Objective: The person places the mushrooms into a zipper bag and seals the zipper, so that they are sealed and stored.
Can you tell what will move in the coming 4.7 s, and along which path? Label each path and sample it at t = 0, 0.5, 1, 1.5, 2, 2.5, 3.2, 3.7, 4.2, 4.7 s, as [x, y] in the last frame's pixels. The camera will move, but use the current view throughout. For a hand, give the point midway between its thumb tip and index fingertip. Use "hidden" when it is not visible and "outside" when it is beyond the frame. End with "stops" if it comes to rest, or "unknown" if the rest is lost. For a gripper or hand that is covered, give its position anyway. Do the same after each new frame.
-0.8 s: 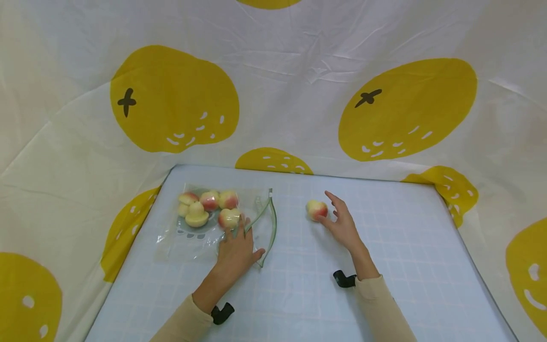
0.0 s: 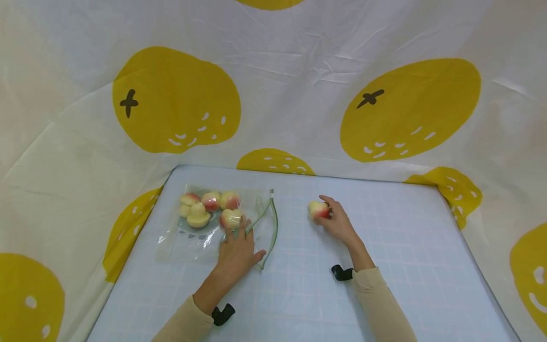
yellow and red peach-shaped toy: [319, 211] [320, 210] [317, 212] [304, 215] [289, 219] [281, 220] [277, 221] [271, 225] [267, 225] [261, 223]
right hand: [317, 209] [318, 211] [315, 212] [304, 214] [288, 219] [279, 220] [275, 221] [266, 224] [263, 224] [267, 226]

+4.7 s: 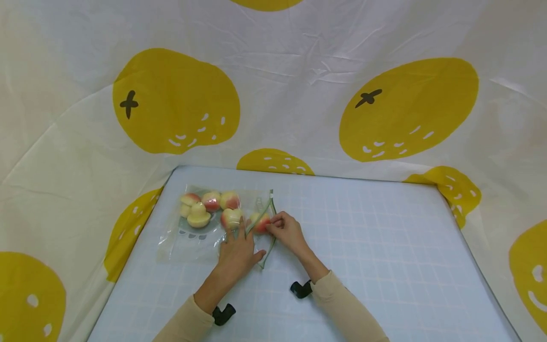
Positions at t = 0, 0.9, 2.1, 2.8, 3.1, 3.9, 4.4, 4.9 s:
yellow and red peach-shaped toy: [260, 222] [247, 210] stops
left hand: [257, 242] [256, 243] [264, 237] [266, 241] [269, 242] [265, 190] [269, 182] [269, 189]
right hand: [267, 225] [261, 216] [273, 215] [282, 213] [285, 213] [289, 205] [288, 196] [284, 194]

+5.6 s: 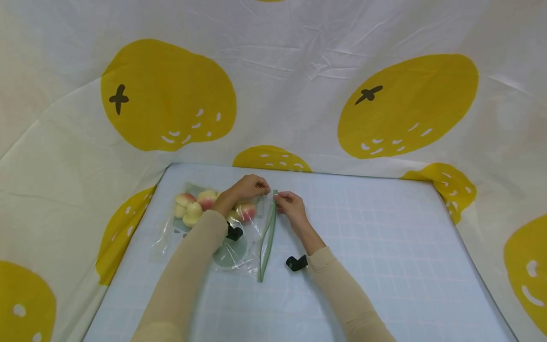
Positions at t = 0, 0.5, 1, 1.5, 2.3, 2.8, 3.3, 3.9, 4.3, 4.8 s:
left hand: [268, 191] [268, 192] [267, 191] [266, 190] [264, 187] [264, 184] stops
right hand: [274, 196] [273, 196] [272, 196] [272, 197] [270, 202] [270, 206] [270, 210] [269, 212] [269, 215] [270, 220]

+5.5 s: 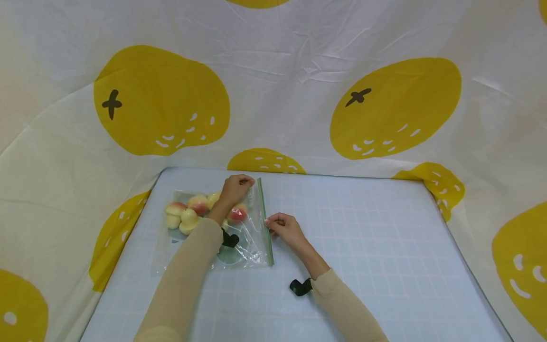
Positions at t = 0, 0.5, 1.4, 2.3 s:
right hand: [265, 225] [264, 229] [267, 240] [274, 260]

